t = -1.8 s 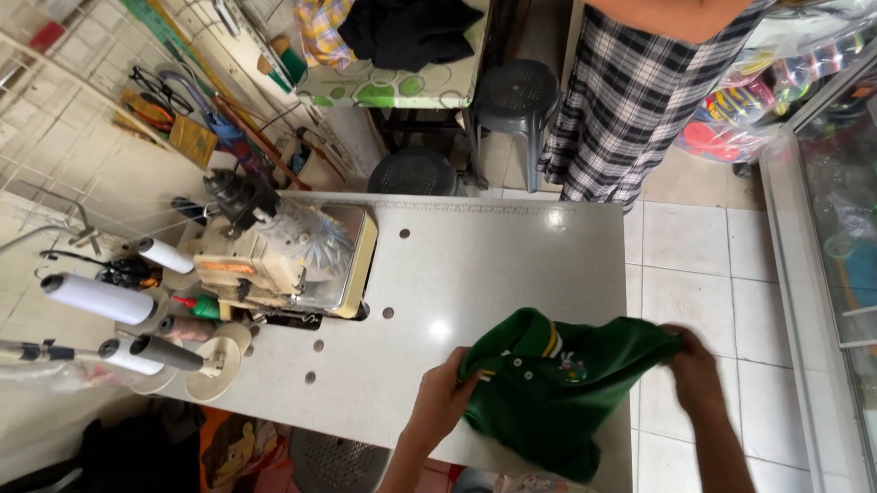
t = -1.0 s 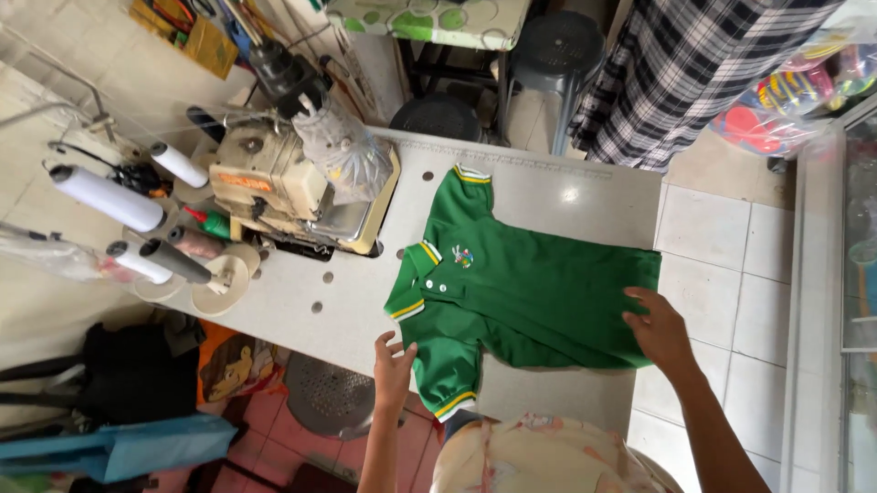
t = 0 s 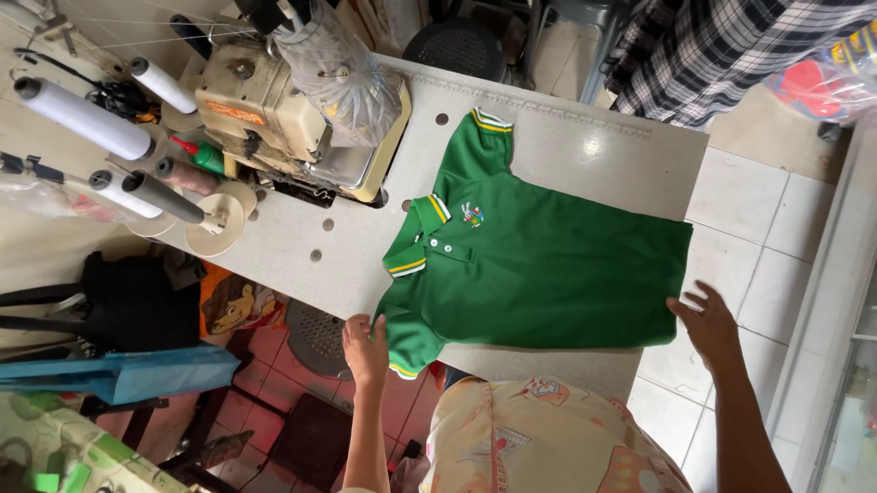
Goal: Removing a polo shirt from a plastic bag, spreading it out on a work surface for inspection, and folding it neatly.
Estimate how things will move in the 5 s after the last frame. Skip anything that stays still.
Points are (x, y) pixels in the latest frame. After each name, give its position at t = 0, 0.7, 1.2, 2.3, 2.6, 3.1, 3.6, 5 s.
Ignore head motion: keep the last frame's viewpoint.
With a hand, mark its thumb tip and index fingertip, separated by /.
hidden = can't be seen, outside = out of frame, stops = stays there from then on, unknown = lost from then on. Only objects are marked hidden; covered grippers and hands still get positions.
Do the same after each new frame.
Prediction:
green polo shirt: (532, 267) (530, 267) (528, 267) (519, 258) (495, 213) (508, 246) (508, 255) (508, 253)
left hand: (381, 316)/(369, 316) (421, 292)/(392, 275) (417, 302)/(393, 295) (325, 254)/(311, 232) (283, 330)/(258, 309) (401, 364)/(391, 354) (407, 374)/(411, 372) (384, 371)/(388, 370)
right hand: (670, 299)/(694, 281) (633, 320)/(642, 294) (642, 323)/(636, 309) (723, 180)/(727, 167) (716, 205)/(724, 171) (640, 289)/(655, 267) (654, 297)/(662, 281) (643, 255)/(646, 251)

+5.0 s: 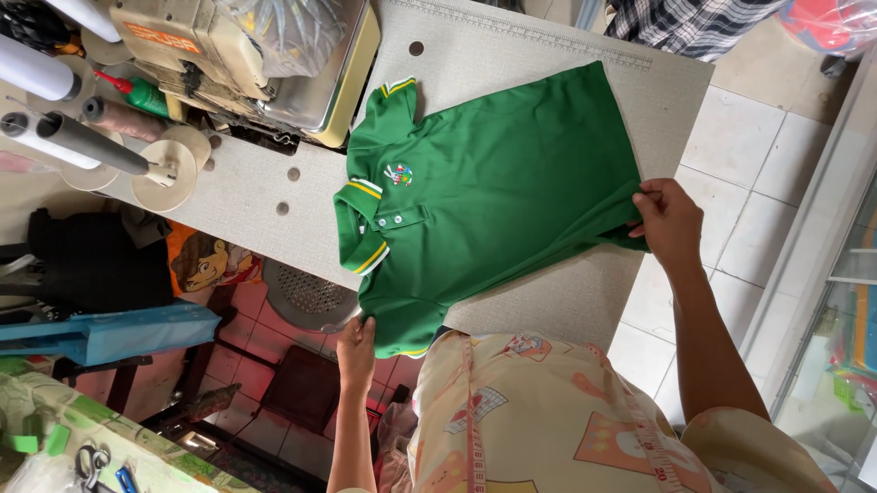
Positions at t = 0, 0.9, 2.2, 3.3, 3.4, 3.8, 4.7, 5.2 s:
green polo shirt: (493, 199) (498, 198) (495, 198) (478, 169) (480, 172) (473, 201) (483, 192) (471, 204)
left hand: (367, 323)/(371, 322) (376, 323)/(379, 321) (366, 320)/(369, 320) (277, 246)/(277, 241) (274, 251)/(273, 245) (280, 255)/(283, 255) (492, 227)/(492, 201) (532, 239)/(534, 231)
right hand: (638, 198)/(641, 193) (649, 240)/(656, 231) (635, 259)/(657, 243) (662, 178)/(668, 171) (660, 179)/(666, 171) (662, 190)/(667, 180) (635, 225)/(628, 209) (642, 239)/(630, 224)

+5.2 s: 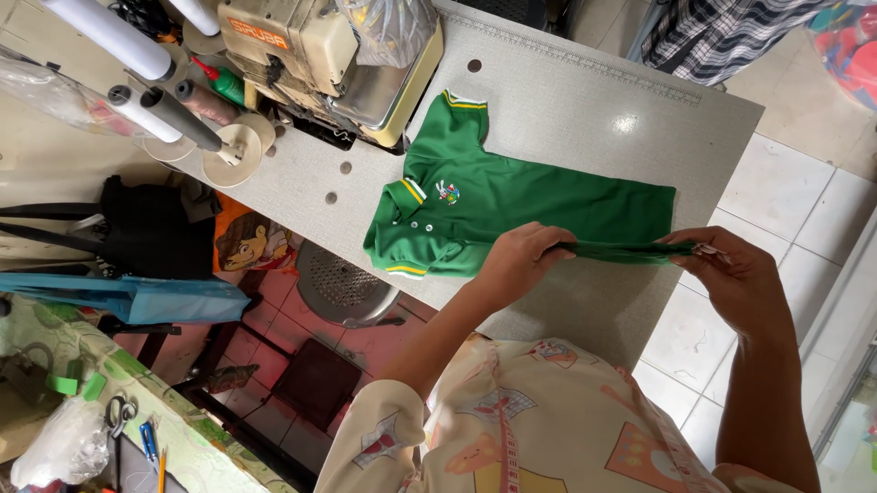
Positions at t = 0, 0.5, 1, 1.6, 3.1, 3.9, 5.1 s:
green polo shirt: (513, 210) (515, 213) (523, 213) (528, 249) (528, 257) (512, 277) (518, 258)
left hand: (568, 250)/(571, 243) (561, 257)/(561, 254) (468, 249)/(481, 242) (451, 306)/(455, 311) (503, 185)/(507, 183) (428, 223)/(434, 214) (420, 171)/(429, 169)
right hand: (678, 260)/(668, 244) (670, 262)/(661, 249) (691, 296)/(681, 284) (648, 368)/(634, 364) (670, 231)/(674, 220) (625, 308)/(615, 295) (662, 202)/(663, 190)

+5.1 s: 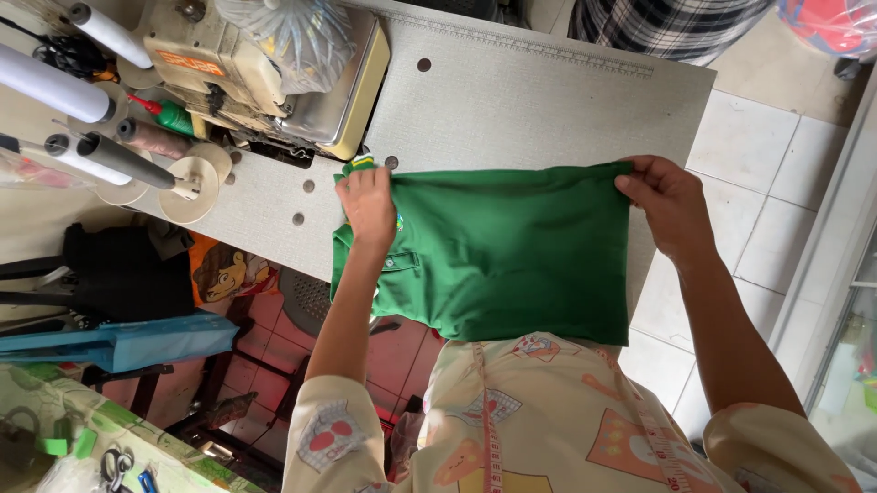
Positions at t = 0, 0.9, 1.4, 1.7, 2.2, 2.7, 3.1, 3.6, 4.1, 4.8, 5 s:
green polo shirt: (486, 253) (460, 241) (460, 253) (460, 250) (458, 253) (453, 255) (454, 251) (458, 249) (460, 247) (472, 248) (473, 242)
left hand: (379, 178)/(387, 175) (417, 134)/(415, 129) (369, 157)/(360, 137) (377, 161)/(374, 155) (387, 193)/(397, 191) (402, 217)/(406, 211) (398, 212)/(403, 203) (406, 206)/(410, 187) (404, 181)/(407, 178) (466, 146)/(457, 124) (470, 154)/(451, 124)
right hand: (617, 180)/(617, 167) (570, 243)/(561, 227) (582, 248)/(573, 241) (592, 267)/(594, 240) (596, 271)/(589, 269) (574, 280)/(562, 270) (578, 279)/(576, 259) (573, 286)/(575, 269) (590, 278)/(591, 267) (600, 290)/(600, 281) (600, 290)/(603, 277)

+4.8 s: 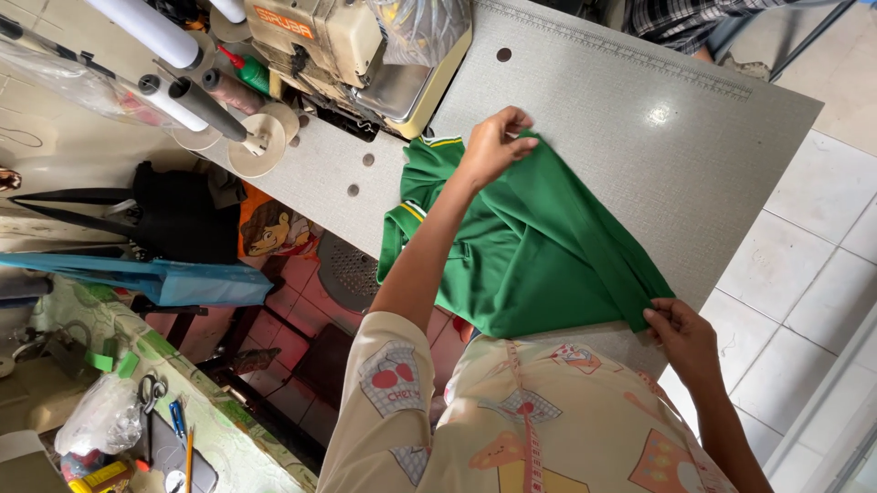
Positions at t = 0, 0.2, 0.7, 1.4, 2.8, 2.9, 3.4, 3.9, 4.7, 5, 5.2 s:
green polo shirt: (521, 249) (523, 245) (523, 246) (528, 229) stops
left hand: (536, 146)/(531, 122) (540, 155)/(525, 121) (500, 229)/(485, 202) (508, 219)/(485, 178) unknown
right hand: (648, 315)/(649, 307) (648, 316)/(653, 303) (583, 224)/(558, 195) (675, 232)/(680, 202) (605, 171)/(623, 135) (620, 168)/(643, 133) (652, 174)/(666, 142) (678, 178)/(692, 153) (646, 288)/(687, 238) stops

